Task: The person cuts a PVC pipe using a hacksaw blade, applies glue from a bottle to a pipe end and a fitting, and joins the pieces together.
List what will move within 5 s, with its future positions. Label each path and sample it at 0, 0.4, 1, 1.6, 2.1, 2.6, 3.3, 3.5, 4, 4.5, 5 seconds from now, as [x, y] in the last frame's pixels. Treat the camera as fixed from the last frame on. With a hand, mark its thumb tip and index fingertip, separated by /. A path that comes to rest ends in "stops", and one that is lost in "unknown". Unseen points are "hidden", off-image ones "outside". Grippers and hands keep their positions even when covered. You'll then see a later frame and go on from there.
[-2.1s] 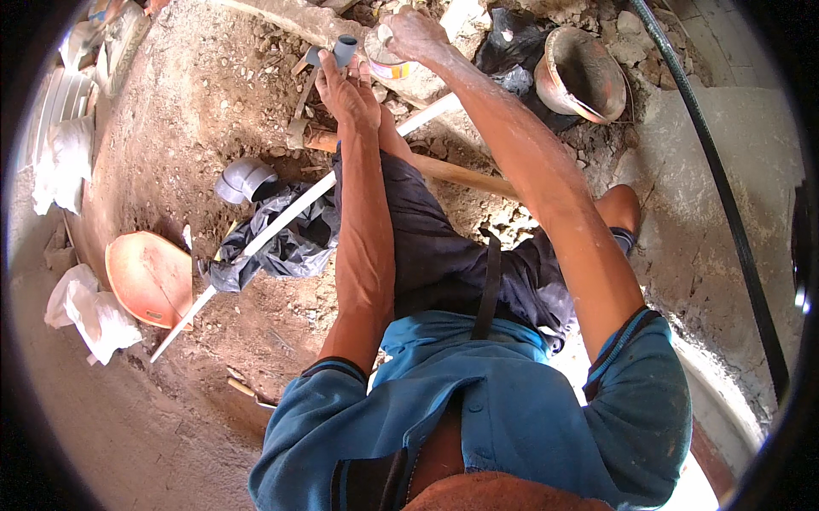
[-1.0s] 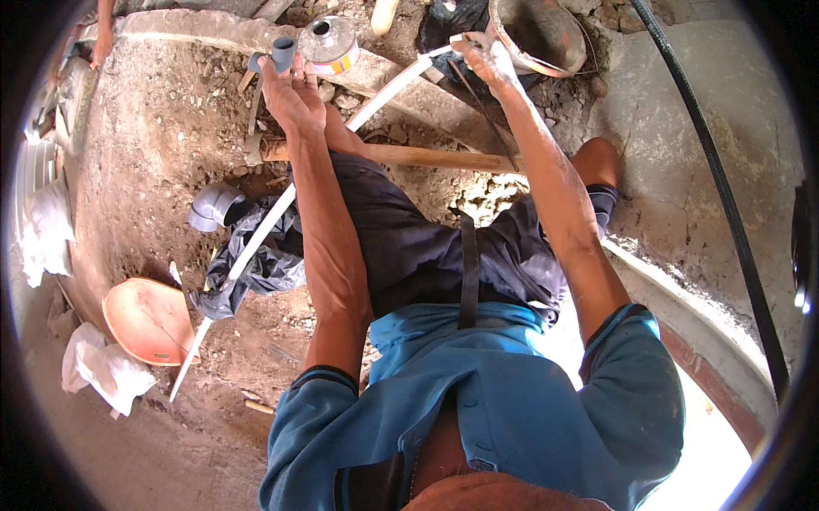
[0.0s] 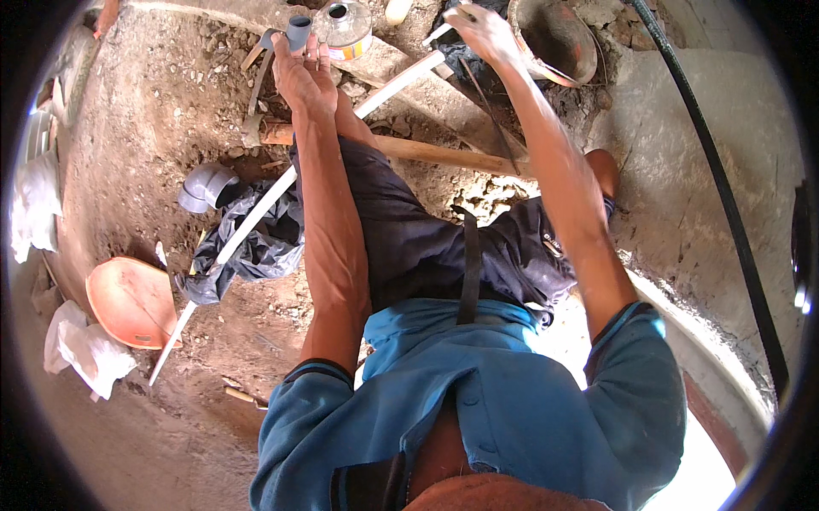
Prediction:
grey PVC tee fitting: [296, 32] [290, 37] [288, 39] [287, 37] [271, 42] [332, 14] [449, 58] [451, 56] [449, 71] [458, 77] [448, 57]
white glue cap with applicator: [448, 22] [408, 8] [444, 33] [465, 19] [328, 18] [331, 18] stops
long white PVC pipe: [279, 189] [279, 189] [279, 189] [279, 189] [279, 189] [279, 189] [256, 241] [319, 165] [314, 189] [416, 112] [417, 99]
left hand: [265, 49]/[276, 43] [269, 48]/[277, 44] [268, 49]/[277, 44] [269, 47]/[272, 48] [255, 58]/[259, 53] [326, 23]/[337, 23] [380, 111]/[361, 99] [382, 112]/[365, 102] [388, 121]/[361, 118] [388, 122]/[367, 126] [391, 106]/[358, 114]
right hand: [436, 20]/[444, 20] [401, 12]/[417, 10] [430, 18]/[447, 12] [468, 29]/[480, 14] [331, 20]/[328, 7] [365, 39]/[372, 5] [455, 52]/[449, 51] [455, 51]/[447, 50] [448, 68]/[438, 65] [456, 74]/[447, 70] [447, 59]/[442, 59]

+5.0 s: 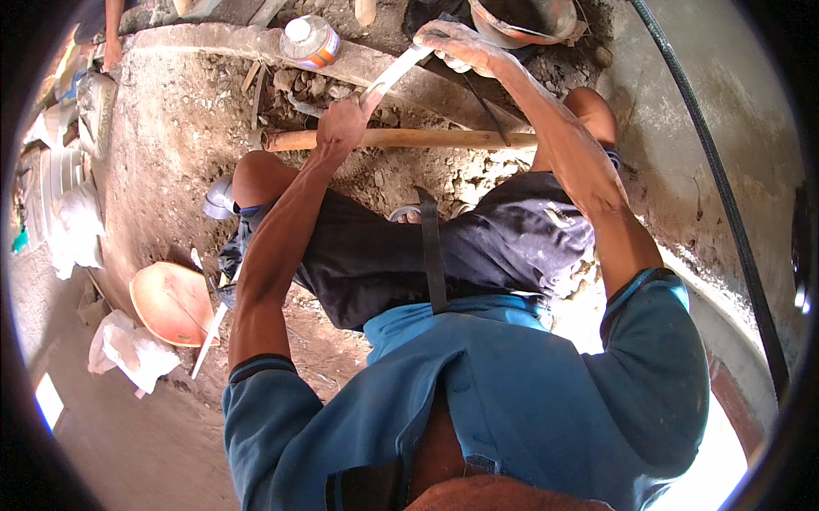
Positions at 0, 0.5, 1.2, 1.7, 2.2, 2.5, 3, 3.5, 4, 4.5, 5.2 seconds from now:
grey PVC tee fitting: [427, 41] [422, 28] [443, 28] [437, 36] [442, 30] stops
long white PVC pipe: [381, 86] [260, 222] [273, 214] [282, 200] [281, 197] [280, 191] [283, 189] [279, 187] [280, 185] stops
thin hacksaw blade: [488, 110] [458, 63] [475, 62] [452, 40] [433, 43] [424, 39] [430, 42] [414, 32] [422, 39] [419, 32] [417, 31]
left hand: [380, 97]/[355, 109] [378, 83]/[354, 75] [395, 89]/[377, 73] [412, 64]/[392, 56] [422, 64]/[409, 56] [426, 62]/[409, 59] [429, 68]/[416, 59] stops
right hand: [417, 43]/[418, 44] [464, 69]/[483, 72] [490, 92]/[485, 93] [474, 75]/[475, 77] [467, 76]/[473, 72] [461, 81]/[455, 67] [475, 92]/[452, 59] [469, 84]/[441, 51] [475, 96]/[447, 55] [473, 87]/[445, 49] [468, 83]/[441, 47]

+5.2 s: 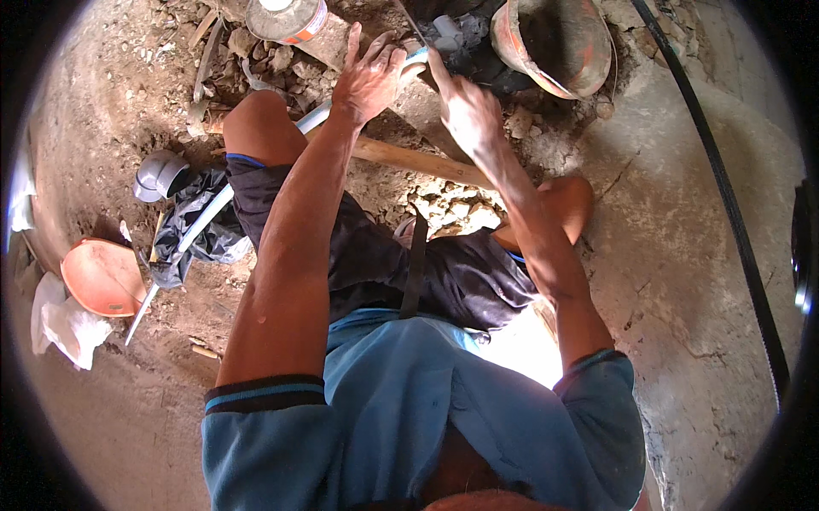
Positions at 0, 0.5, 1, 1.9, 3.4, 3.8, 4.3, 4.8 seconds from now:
thin hacksaw blade: [416, 29] [411, 36] [413, 28] [428, 57] [416, 22] [416, 26] [429, 50] [426, 45]
right hand: [451, 98]/[436, 52] [450, 107]/[435, 60] [449, 95]/[434, 51] [459, 124]/[448, 78] [447, 87]/[434, 40] [450, 88]/[433, 39] [464, 122]/[449, 76] [442, 84]/[457, 78]

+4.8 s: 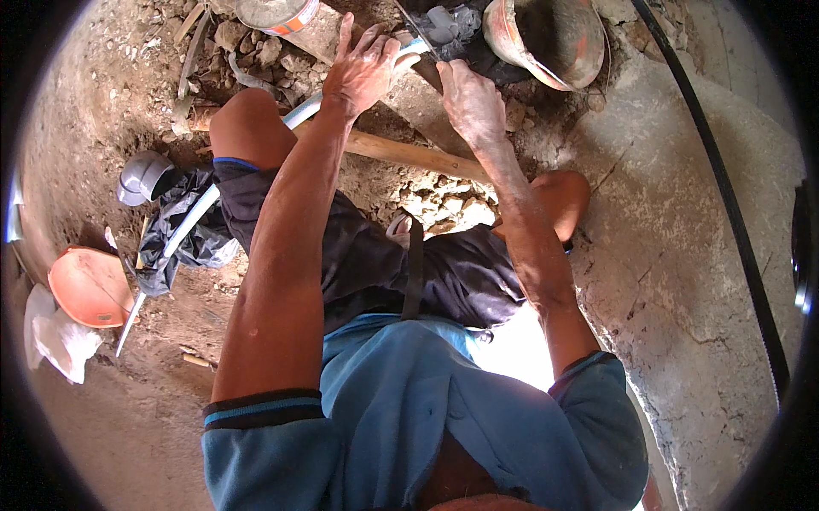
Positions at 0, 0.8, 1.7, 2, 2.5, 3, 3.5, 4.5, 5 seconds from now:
thin hacksaw blade: [422, 36] [424, 40] [439, 72] [429, 67] [425, 42] [420, 39] [439, 68] [432, 59] [427, 50]
right hand: [439, 76]/[453, 70] [437, 69]/[442, 70] [457, 116]/[456, 109] [451, 120]/[451, 112] [442, 92]/[446, 89] [437, 88]/[440, 85] [462, 123]/[463, 119] [458, 120]/[458, 112] [449, 105]/[450, 102]

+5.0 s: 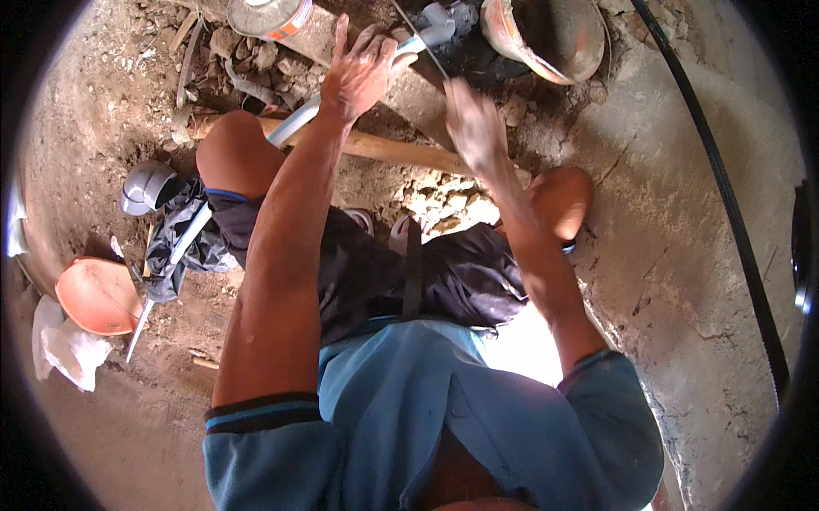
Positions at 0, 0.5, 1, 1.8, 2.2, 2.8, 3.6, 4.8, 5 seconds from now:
thin hacksaw blade: [426, 49] [427, 36] [436, 70] [433, 57] [427, 47] [436, 66] [433, 59] [416, 28] [431, 61]
right hand: [450, 103]/[451, 100] [444, 79]/[446, 70] [457, 130]/[458, 110] [456, 121]/[455, 115] [451, 101]/[451, 93] [462, 120]/[462, 112] [461, 119]/[462, 113] [438, 52]/[427, 73] [456, 90]/[446, 112]

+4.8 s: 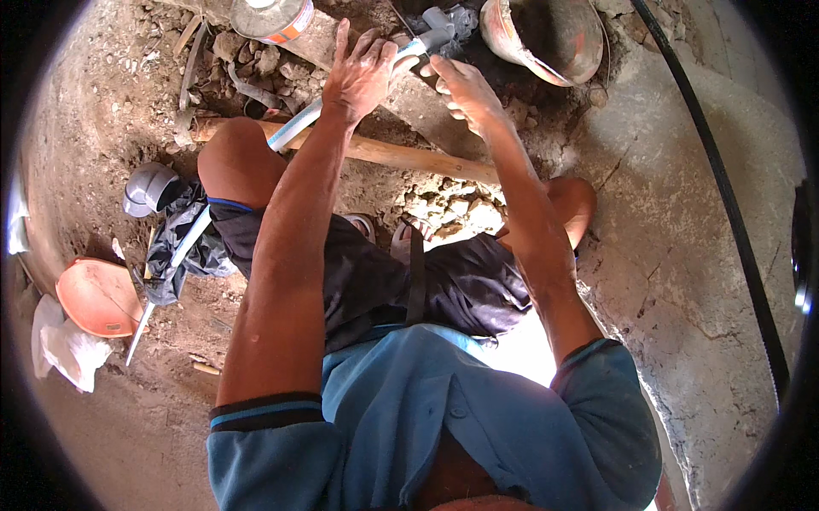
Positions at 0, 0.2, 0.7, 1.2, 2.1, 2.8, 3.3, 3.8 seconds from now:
thin hacksaw blade: [412, 33] [427, 65] [423, 47] [415, 41] [421, 52] [420, 54] [426, 64] [418, 39]
right hand: [434, 56]/[424, 78] [452, 93]/[444, 116] [448, 81]/[440, 104] [445, 77]/[438, 97] [439, 102]/[441, 92] [440, 98]/[440, 98] [451, 112]/[451, 114] [437, 89]/[441, 88]

